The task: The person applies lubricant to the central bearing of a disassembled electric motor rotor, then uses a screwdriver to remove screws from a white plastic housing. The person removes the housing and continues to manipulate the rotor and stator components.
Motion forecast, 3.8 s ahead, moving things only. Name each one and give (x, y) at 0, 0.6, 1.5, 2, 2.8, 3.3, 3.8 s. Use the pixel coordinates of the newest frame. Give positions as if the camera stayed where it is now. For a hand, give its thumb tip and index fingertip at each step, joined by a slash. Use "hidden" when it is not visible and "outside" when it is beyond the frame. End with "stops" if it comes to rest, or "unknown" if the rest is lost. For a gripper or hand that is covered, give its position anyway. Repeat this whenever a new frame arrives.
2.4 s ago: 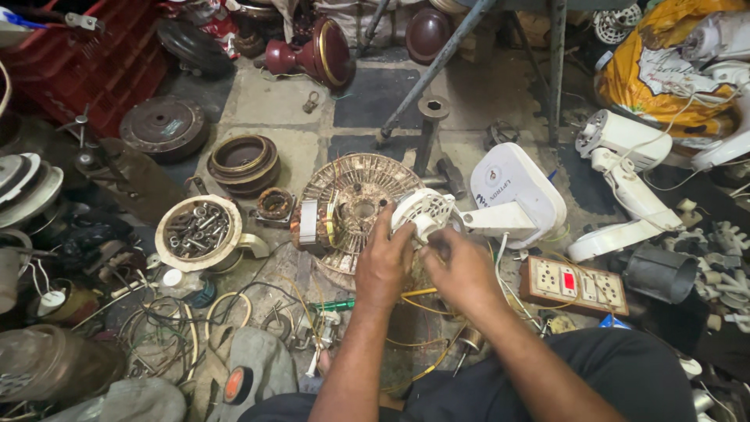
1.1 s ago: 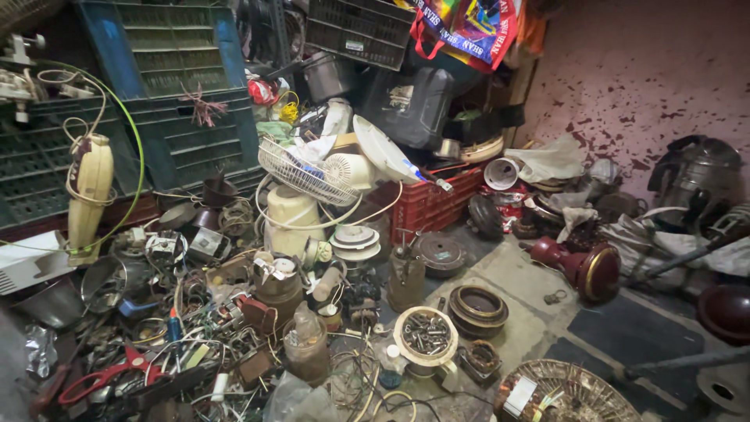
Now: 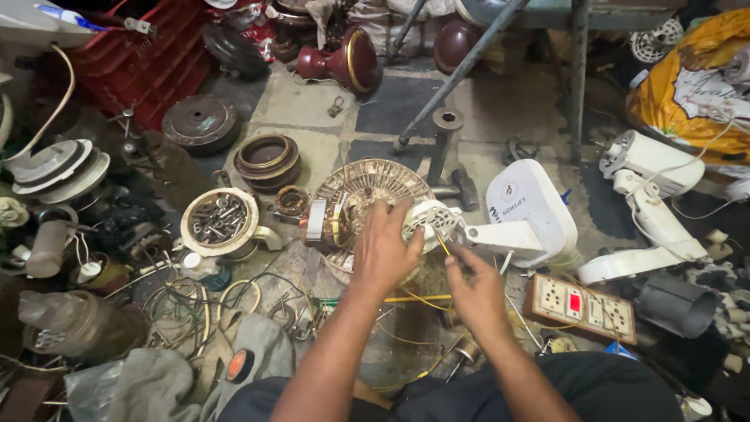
white perforated plastic motor housing: (431, 223) (435, 223) (450, 223) (451, 220) (445, 222) (457, 218) (459, 215)
small thin yellow screwdriver: (443, 245) (443, 244) (450, 242) (444, 237) (462, 261) stops
left hand: (419, 230)/(406, 201) (428, 232)/(417, 202) (429, 235)/(435, 226) (424, 232)/(429, 226) (428, 223)/(427, 215) (438, 218)/(436, 211) (440, 219)/(437, 213)
right hand: (448, 257)/(451, 241) (448, 257)/(447, 240) (452, 250)/(448, 248) (445, 245)/(450, 238) (462, 274)/(465, 261) stops

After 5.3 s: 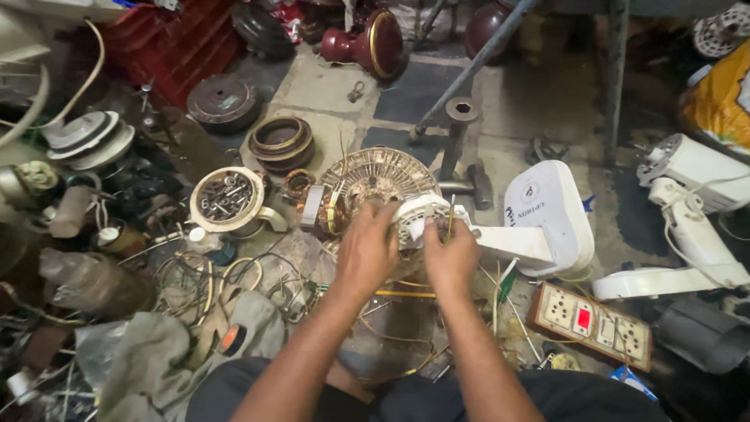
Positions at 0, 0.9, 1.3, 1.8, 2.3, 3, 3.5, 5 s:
white perforated plastic motor housing: (427, 219) (407, 218) (394, 221) (403, 222) stops
small thin yellow screwdriver: (451, 218) (441, 217) (438, 232) (412, 263) (419, 261) (422, 259) (421, 260) (421, 265)
left hand: (395, 228)/(396, 201) (378, 235)/(378, 204) (378, 225)/(362, 204) (381, 218)/(378, 225) stops
right hand: (429, 220)/(438, 222) (415, 218)/(427, 221) (431, 250)/(444, 233) (419, 278)/(422, 264) (425, 274)/(425, 264) (421, 262)/(425, 262) (424, 265)/(430, 258) (415, 265)/(429, 252)

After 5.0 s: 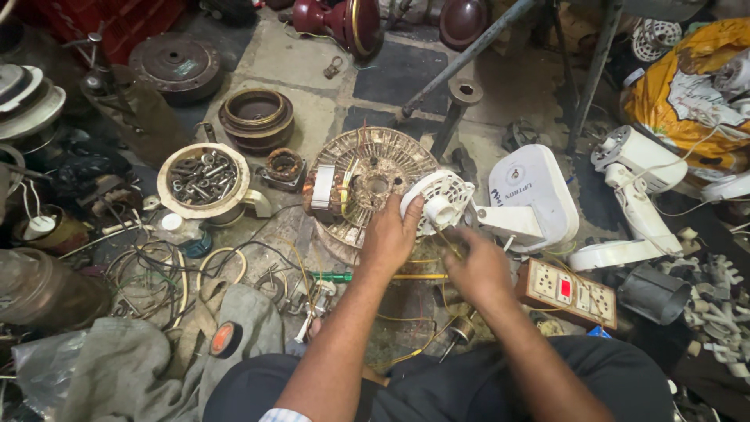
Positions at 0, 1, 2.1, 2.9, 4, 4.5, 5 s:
white perforated plastic motor housing: (436, 200) (436, 200) (435, 210) (449, 208) (412, 271) (446, 284) (395, 314)
small thin yellow screwdriver: (449, 244) (444, 236) (472, 218) (496, 224) (406, 319) (422, 334) (432, 343)
left hand: (418, 199)/(404, 204) (420, 221)/(396, 185) (416, 224)/(401, 192) (421, 218)/(409, 184) (381, 252)/(405, 239) (312, 260)/(336, 247) (223, 243)/(228, 235)
right hand: (446, 244)/(454, 231) (451, 241)/(459, 230) (470, 221)/(468, 213) (488, 229)/(495, 214) (428, 332)/(419, 292) (464, 298)/(464, 282) (412, 317)/(408, 318)

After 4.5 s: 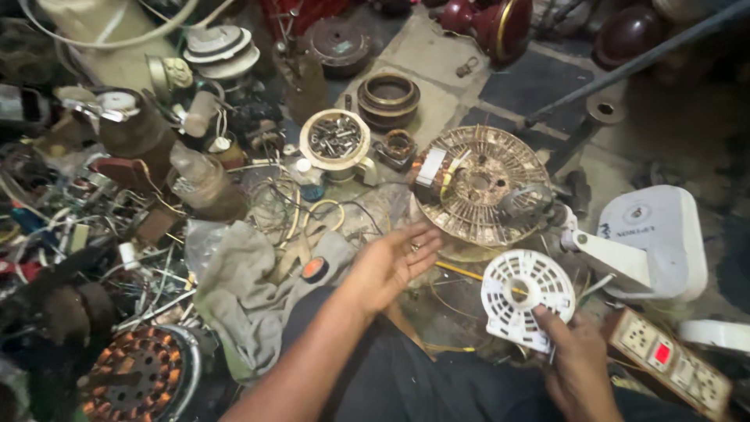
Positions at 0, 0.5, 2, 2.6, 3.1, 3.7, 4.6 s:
white perforated plastic motor housing: (525, 295) (464, 313) stops
small thin yellow screwdriver: (487, 333) (493, 353) (504, 339) stops
dark metal motor end bracket: (527, 206) (527, 206) (500, 194) (477, 179) (540, 212) (540, 212) (538, 227)
left hand: (405, 235)/(428, 231) (335, 205)/(340, 200) (472, 193)/(461, 191) (455, 172)/(445, 169) (510, 325)/(515, 309) (327, 276)/(319, 271) (518, 208)/(507, 216)
right hand: (541, 314)/(544, 300) (480, 322)/(474, 323) (601, 399)/(609, 380) outside (597, 396)/(600, 387) (510, 372)/(512, 358) (547, 244)/(556, 218)

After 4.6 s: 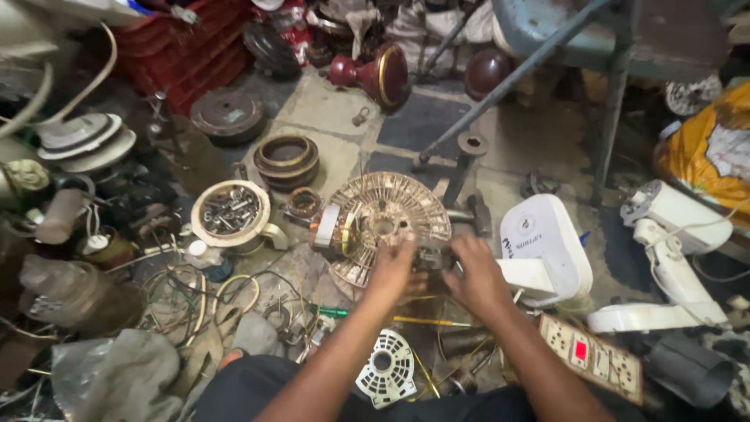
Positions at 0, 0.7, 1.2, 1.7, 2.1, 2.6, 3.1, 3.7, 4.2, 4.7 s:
motor stator with copper windings: (335, 229) (335, 229) (335, 229) (335, 229) (335, 229) (335, 229) (348, 232) (330, 231) (360, 235) (368, 235)
metal rotor with shaft: (462, 384) (462, 384) (462, 384) (462, 384) (464, 377) (474, 379) (485, 355) (481, 338) (385, 264) (361, 244)
left hand: (412, 239)/(409, 247) (408, 253)/(392, 228) (319, 208)/(314, 206) (324, 209)/(318, 210) (300, 201)/(292, 200) (327, 230)/(316, 218) (337, 219)/(321, 221) (298, 220)/(321, 210) (319, 215)/(345, 207) (333, 213)/(353, 198)
right hand: (444, 269)/(445, 243) (493, 321)/(496, 309) (476, 345)/(477, 333) (446, 365)/(448, 354) (478, 367)/(487, 357) (465, 381)/(483, 376) (500, 370)/(497, 341) (478, 363)/(496, 318) (390, 281)/(407, 242) (372, 261)/(382, 231)

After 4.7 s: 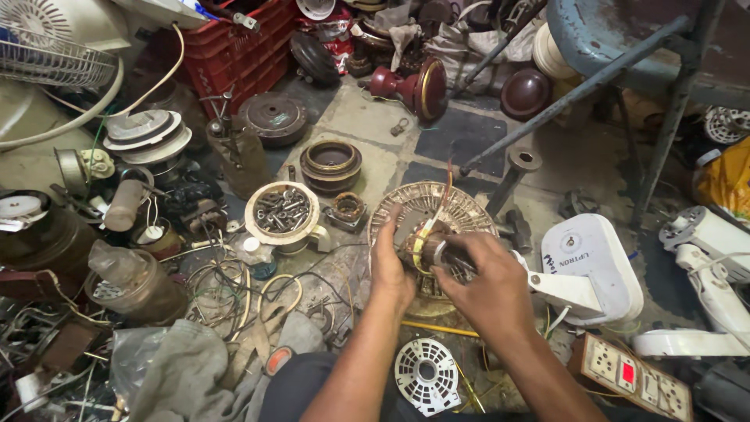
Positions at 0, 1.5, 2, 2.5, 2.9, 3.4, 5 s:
motor stator with copper windings: (420, 243) (423, 248) (427, 248) (431, 247) (428, 249) (407, 231) (427, 253)
metal rotor with shaft: (436, 251) (428, 262) (429, 258) (432, 256) (421, 258) (501, 269) (505, 267)
left hand: (387, 219)/(404, 205) (394, 225)/(412, 216) (395, 223)/(410, 219) (398, 216)/(418, 220) (391, 215)/(409, 219) (373, 209)/(400, 206) (419, 232)/(452, 229)
right hand: (438, 269)/(450, 239) (450, 273)/(452, 260) (450, 268)/(450, 258) (450, 263)/(452, 254) (441, 260)/(446, 255) (569, 291)/(561, 281) (539, 290)/(521, 285)

